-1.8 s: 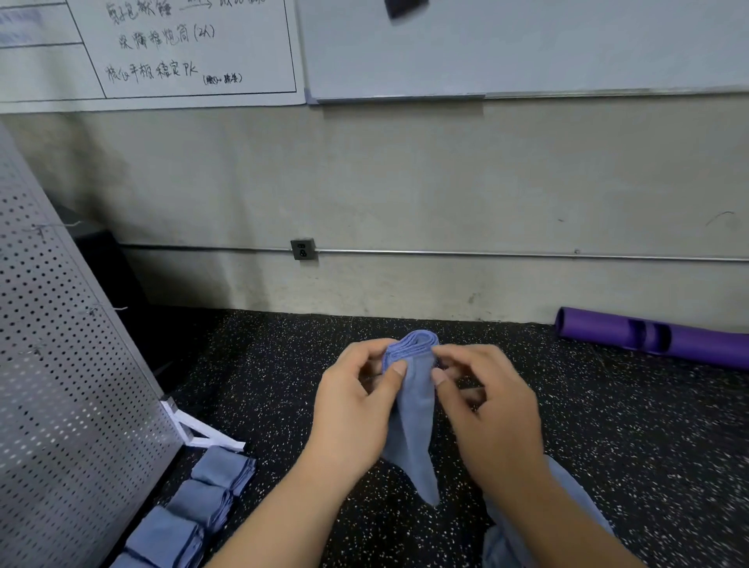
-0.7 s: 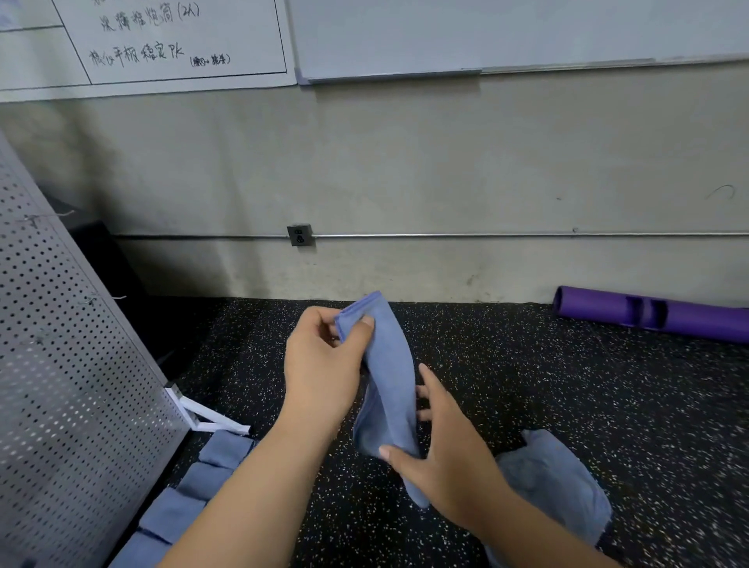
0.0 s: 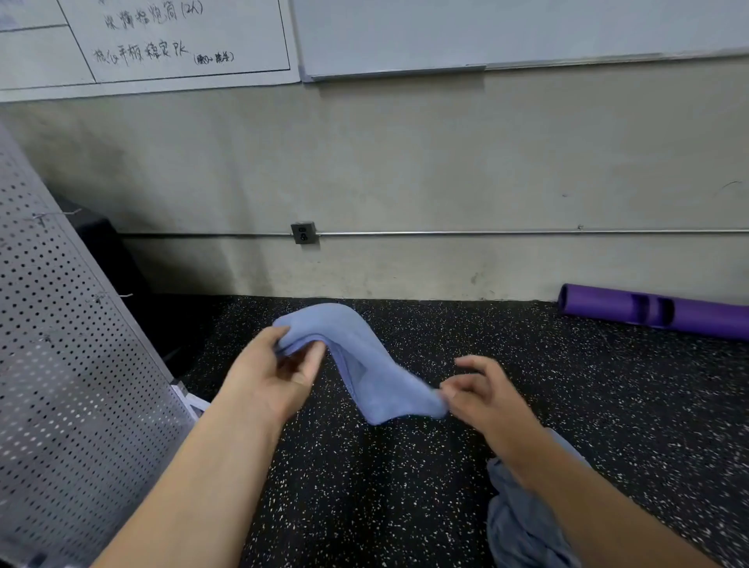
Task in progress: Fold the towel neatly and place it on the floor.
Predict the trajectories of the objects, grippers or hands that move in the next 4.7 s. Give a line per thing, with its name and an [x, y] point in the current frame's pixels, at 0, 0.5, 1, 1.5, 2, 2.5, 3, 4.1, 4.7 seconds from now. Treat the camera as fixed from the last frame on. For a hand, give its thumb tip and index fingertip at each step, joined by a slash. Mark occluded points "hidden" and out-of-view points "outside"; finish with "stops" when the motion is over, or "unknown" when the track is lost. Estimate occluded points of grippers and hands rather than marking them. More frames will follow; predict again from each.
blue towel: [363, 357] [381, 359] [387, 351] [399, 351] [395, 347] [404, 340] [390, 360] [442, 404] [427, 419]
left hand: [297, 323]/[303, 325] [327, 317]/[336, 318] [295, 329]/[299, 332] [301, 331]/[309, 336] [299, 331]/[304, 335] [304, 326]/[311, 329] [293, 311]/[316, 318] [427, 369]/[434, 381] [416, 367]/[396, 344]
right hand: [444, 396]/[451, 368] [404, 432]/[407, 416] [479, 357]/[464, 339] [507, 355]/[499, 362] [484, 364]/[490, 323] [505, 343]/[502, 333] [474, 401]/[464, 366] [438, 359]/[443, 360] [440, 391]/[436, 342]

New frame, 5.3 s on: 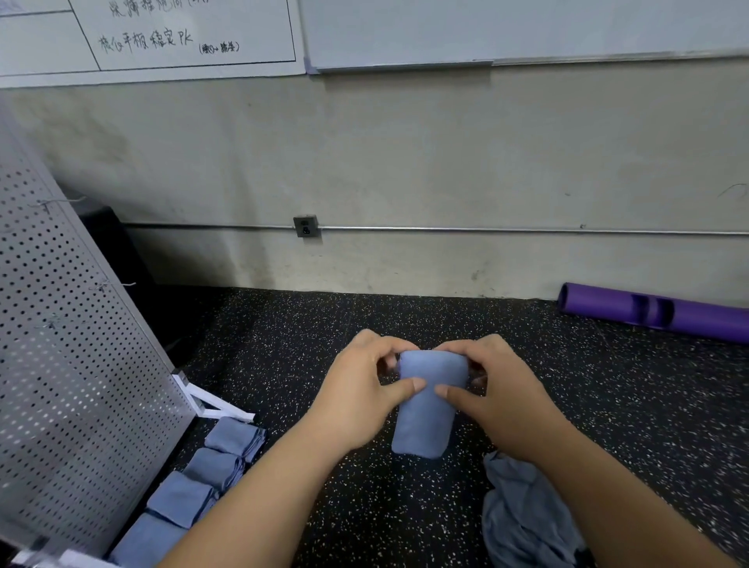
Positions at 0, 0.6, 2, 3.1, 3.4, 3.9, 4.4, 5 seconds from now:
blue towel: [428, 401] [435, 374] [308, 429] [220, 459] [211, 469] stops
left hand: [420, 381]/[421, 350] [432, 390]/[419, 363] [299, 445]/[280, 402] [192, 496]/[178, 474] [196, 498]/[175, 477] [202, 498]/[182, 477] [277, 459]/[267, 421] [448, 495]/[437, 445]
right hand: [438, 388]/[435, 351] [446, 361]/[458, 315] [307, 428]/[296, 397] [229, 454]/[208, 438] [219, 458]/[200, 449] [212, 469]/[201, 451] [287, 440]/[292, 409] [472, 495]/[483, 464]

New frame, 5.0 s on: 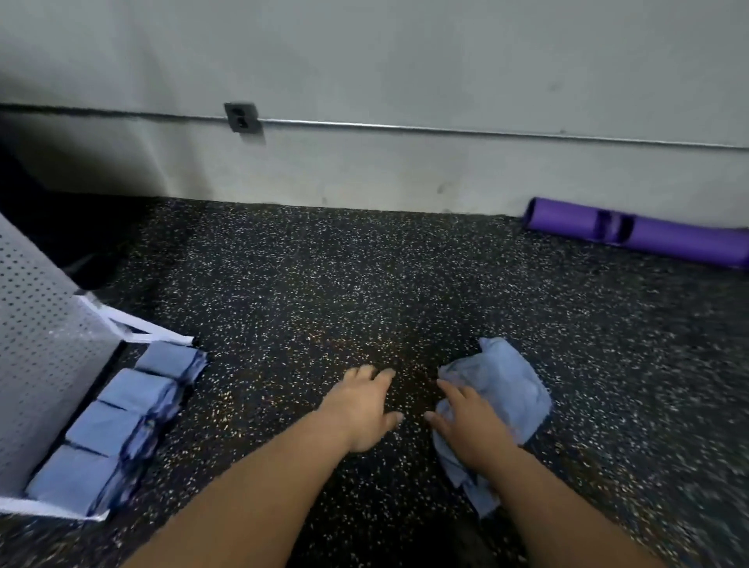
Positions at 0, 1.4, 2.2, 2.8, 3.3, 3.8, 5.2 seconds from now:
blue towel: [509, 384] [499, 381] [539, 372] [395, 395] [357, 392] [354, 339] [358, 338]
left hand: [402, 412]/[392, 362] [436, 437]/[432, 397] [490, 374]/[483, 307] [406, 319]/[398, 323] [310, 311]/[308, 319] [281, 248]/[280, 252] [324, 246]/[324, 257]
right hand: [426, 409]/[440, 378] [515, 413]/[509, 407] [600, 288]/[590, 271] [470, 291]/[464, 259] [376, 345]/[369, 329] [390, 293]/[394, 291] [365, 288]/[369, 284]

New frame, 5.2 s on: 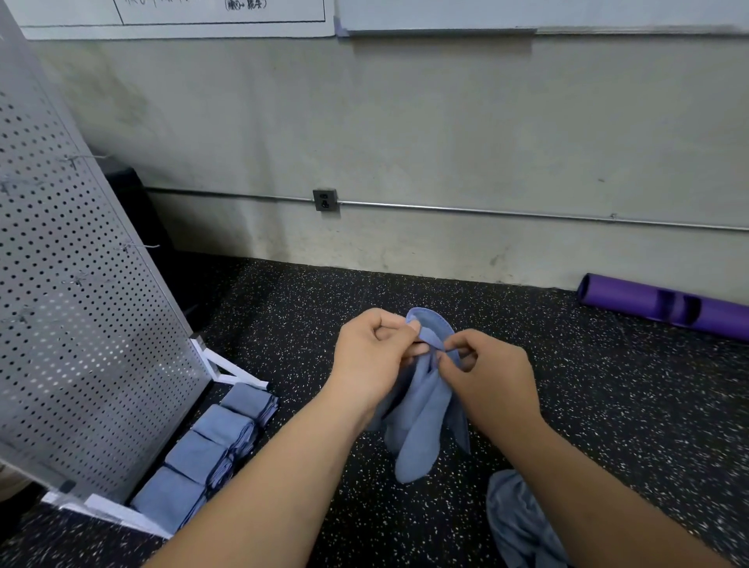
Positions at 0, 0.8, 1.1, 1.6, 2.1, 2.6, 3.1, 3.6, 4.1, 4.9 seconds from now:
blue towel: [421, 398] [438, 380] [458, 418] [412, 421] [424, 393] [423, 379] [462, 417] [423, 412] [461, 401] [452, 407]
left hand: [412, 324]/[410, 331] [391, 319]/[374, 304] [455, 368]/[453, 323] [429, 339]/[432, 334] [400, 311]/[407, 301] [371, 306]/[380, 291] [451, 356]/[459, 345] [429, 326]/[436, 330] [448, 335]/[452, 333] [449, 334]/[450, 327]
right hand: [440, 358]/[444, 355] [471, 342]/[463, 331] [457, 352]/[451, 342] [434, 387]/[447, 369] [448, 373]/[458, 369] [475, 342]/[481, 333] [466, 344]/[467, 331] [466, 329]/[467, 323] [464, 334]/[458, 327] [465, 333]/[460, 322]

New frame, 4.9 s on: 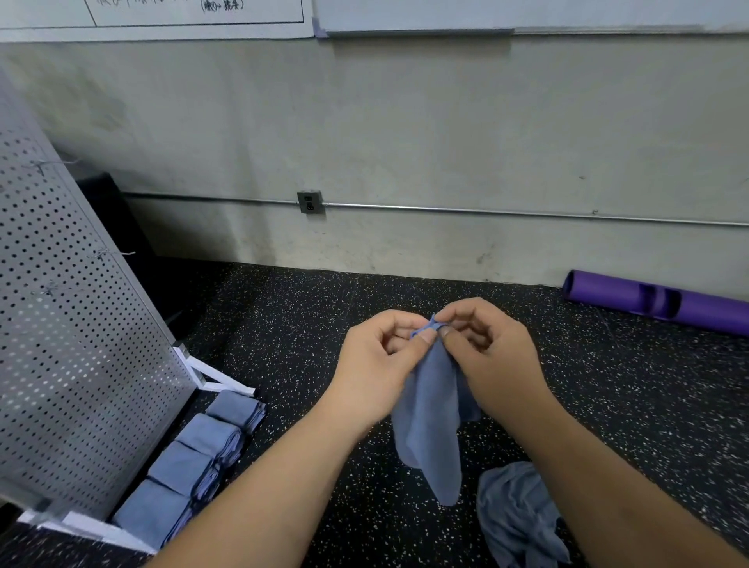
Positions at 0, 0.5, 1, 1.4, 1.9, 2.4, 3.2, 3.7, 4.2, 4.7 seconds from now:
blue towel: [433, 410] [421, 411] [427, 410] [412, 426] [439, 415] [418, 428] [379, 380] [373, 393] [374, 362] [382, 392]
left hand: [429, 336]/[429, 328] [435, 336]/[433, 327] [424, 335]/[423, 327] [434, 343]/[428, 341] [411, 344]/[417, 326] [425, 346]/[426, 325] [383, 298]/[377, 293] [350, 289]/[346, 286] [289, 289]/[284, 292] [288, 303]/[276, 312]
right hand: [445, 334]/[439, 323] [446, 319]/[443, 317] [440, 334]/[435, 308] [441, 342]/[438, 337] [439, 344]/[435, 333] [438, 341]/[430, 334] [393, 378]/[418, 366] [432, 387]/[432, 389] [511, 372]/[512, 362] [524, 376]/[517, 385]

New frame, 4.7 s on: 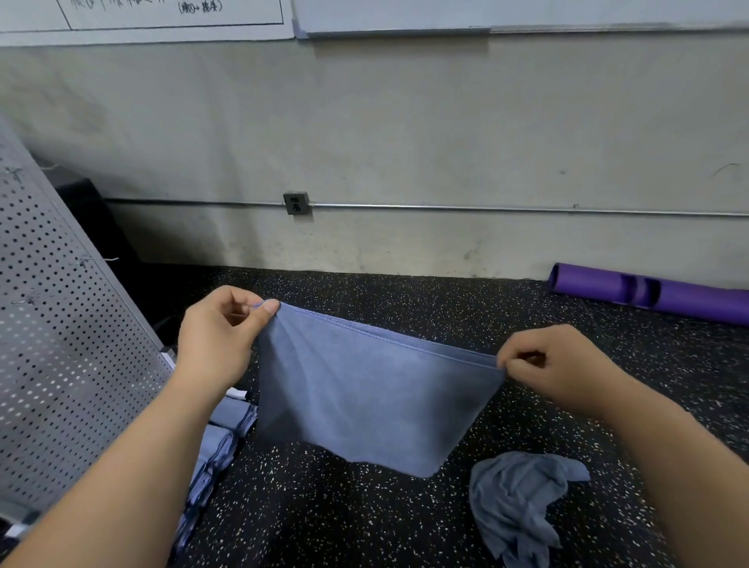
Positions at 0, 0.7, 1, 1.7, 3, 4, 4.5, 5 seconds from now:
blue towel: [369, 386] [411, 366] [408, 366] [409, 347] [400, 378] [411, 383] [420, 423] [406, 411]
left hand: [274, 302]/[262, 311] [293, 328]/[291, 322] [291, 319]/[286, 315] [280, 304]/[278, 302] [282, 305]/[283, 309] [383, 340]/[379, 341] [411, 356]/[411, 352] [407, 354]/[408, 352]
right hand: [505, 366]/[499, 374] [537, 324]/[543, 305] [537, 321]/[537, 305] [541, 301]/[538, 291] [515, 317]/[517, 318] [444, 336]/[451, 335] [423, 356]/[425, 351] [419, 356]/[419, 351]

